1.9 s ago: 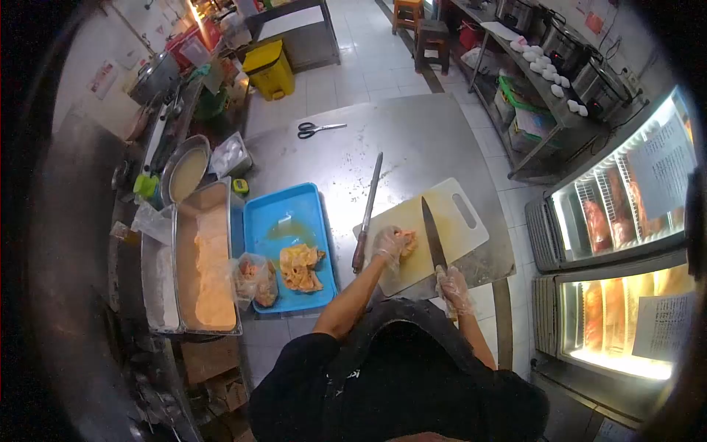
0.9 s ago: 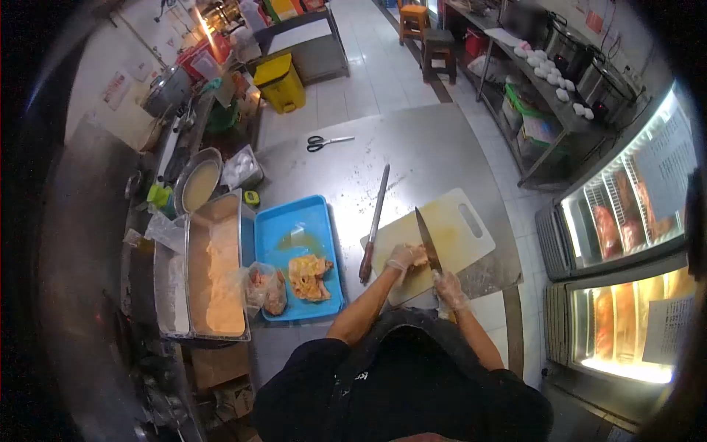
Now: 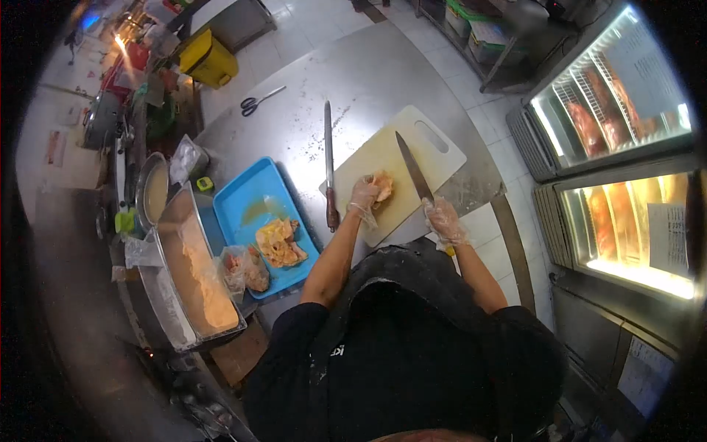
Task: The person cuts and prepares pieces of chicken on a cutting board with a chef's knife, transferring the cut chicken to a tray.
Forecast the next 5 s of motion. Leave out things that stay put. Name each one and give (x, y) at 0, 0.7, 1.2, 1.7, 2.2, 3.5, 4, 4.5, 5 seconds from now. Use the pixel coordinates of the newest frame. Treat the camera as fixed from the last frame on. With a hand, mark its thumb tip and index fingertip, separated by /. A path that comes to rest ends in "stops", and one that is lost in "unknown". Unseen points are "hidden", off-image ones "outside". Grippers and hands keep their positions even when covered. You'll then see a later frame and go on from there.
chef's knife with yellow handle: (422, 185) (405, 185) (396, 184) (401, 182) (425, 181) (404, 183) (409, 182) (414, 181) (405, 179)
raw chicken piece: (380, 187) (383, 184) (378, 186) (377, 181) (385, 183) (382, 182) (382, 187) (394, 184) (389, 186)
left hand: (385, 183)/(385, 177) (384, 181)/(382, 182) (375, 184)/(366, 183) (375, 179)/(374, 173) (377, 197)/(377, 194) (374, 176)/(378, 175) (387, 181)/(388, 179) (399, 179)/(399, 171) (395, 188)/(384, 183)
right hand: (425, 202)/(433, 201) (410, 202)/(420, 204) (404, 201)/(410, 202) (405, 198)/(414, 201) (430, 198)/(438, 198) (412, 203)/(417, 200) (416, 202)/(420, 202) (421, 203)/(427, 204) (411, 198)/(417, 196)

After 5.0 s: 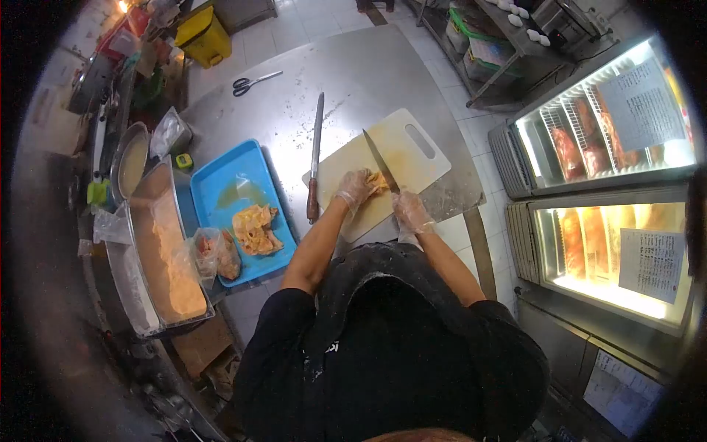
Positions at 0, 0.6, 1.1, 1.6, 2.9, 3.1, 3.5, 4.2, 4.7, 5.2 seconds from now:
chef's knife with yellow handle: (390, 179) (386, 178) (387, 178) (389, 178) (380, 189) (380, 194) (375, 191) (379, 191) (409, 178) (386, 187)
raw chicken piece: (374, 183) (371, 183) (371, 188) (374, 187) (368, 194) (362, 196) (360, 197) (361, 197) (372, 175) (366, 193)
left hand: (380, 186)/(370, 180) (381, 190)/(378, 184) (377, 194)/(377, 186) (374, 196)/(371, 191) (367, 189)/(362, 191) (361, 190)/(363, 191) (356, 186)/(355, 189) (369, 188)/(368, 193) (376, 178)/(373, 176) (355, 202)/(356, 196)
right hand: (394, 197)/(400, 196) (393, 197)/(396, 192) (396, 194)/(400, 189) (395, 195)/(400, 188) (388, 211)/(394, 209) (384, 212)/(390, 213) (378, 211)/(385, 211) (380, 206)/(389, 207) (408, 198)/(414, 201) (393, 204)/(396, 201)

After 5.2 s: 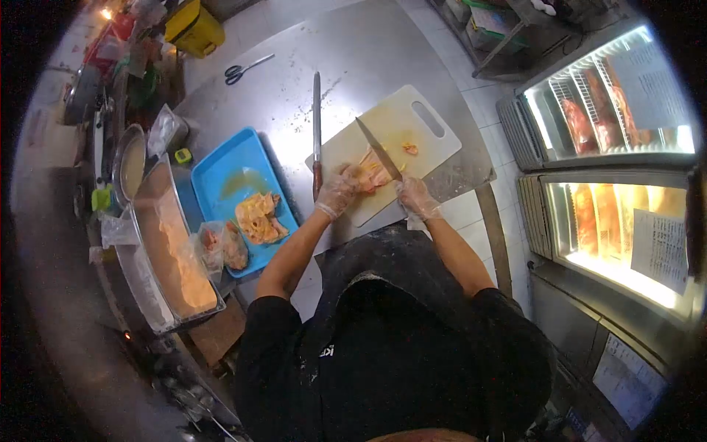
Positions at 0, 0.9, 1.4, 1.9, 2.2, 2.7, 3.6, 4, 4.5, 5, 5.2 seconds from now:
chef's knife with yellow handle: (390, 166) (399, 154) (391, 150) (411, 175) (384, 156) (391, 163) (381, 165) (402, 191) (400, 164) (385, 171) (374, 158)
raw chicken piece: (369, 173) (379, 162) (374, 164) (377, 165) (376, 169) (367, 169) (370, 173) (358, 175) (379, 166) (366, 174) (364, 173)
left hand: (358, 184)/(359, 178) (389, 166)/(383, 154) (391, 163)/(386, 158) (383, 165)/(380, 161) (382, 167)/(376, 164) (369, 164)/(356, 153) (369, 170)/(362, 173) (363, 173)/(356, 174) (374, 161)/(368, 162) (349, 173)/(340, 176) (363, 171)/(357, 173)
right hand: (398, 184)/(402, 179) (409, 177)/(414, 172) (400, 172)/(402, 167) (421, 196)/(424, 194) (394, 177)/(398, 176) (401, 188)/(405, 183) (392, 186)/(397, 183) (415, 216)/(419, 212) (400, 189)/(408, 188) (396, 194)/(399, 191) (385, 182)/(388, 179)

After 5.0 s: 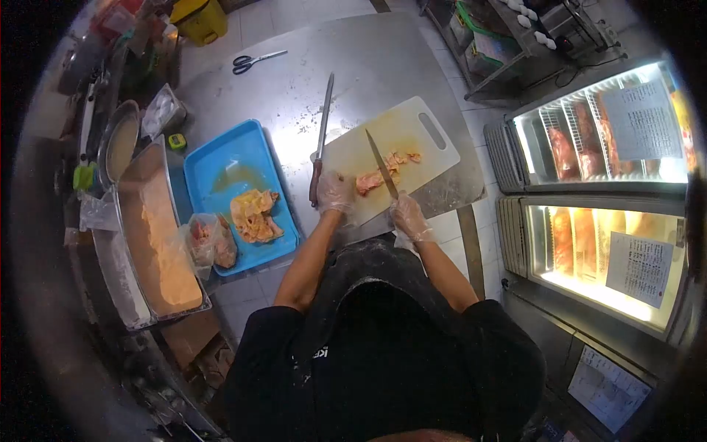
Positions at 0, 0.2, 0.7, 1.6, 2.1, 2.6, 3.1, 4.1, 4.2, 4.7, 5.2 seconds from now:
chef's knife with yellow handle: (388, 180) (379, 167) (395, 190) (374, 163) (378, 169) (396, 202) (392, 210) (385, 183) (385, 185) (433, 178) (428, 168)
raw chicken piece: (370, 181) (368, 180) (361, 180) (366, 173) (362, 175) (358, 177) (353, 185) (363, 173) (360, 175) (370, 173) (311, 167)
left hand: (353, 178)/(344, 181) (368, 178)/(360, 179) (364, 174)/(361, 178) (368, 183)/(359, 180) (358, 176)/(350, 178) (348, 177)/(344, 181) (347, 180)/(343, 185) (357, 180)/(342, 172) (363, 177)/(342, 168) (374, 171)/(370, 168) (312, 161)/(311, 160)
right hand: (396, 204)/(399, 201) (387, 191)/(390, 188) (402, 212)/(410, 211) (383, 188)/(386, 183) (390, 190)/(395, 191) (409, 222)/(414, 220) (408, 237)/(409, 233) (403, 207)/(406, 205) (404, 205)/(409, 206) (438, 203)/(445, 205) (433, 191)/(439, 195)

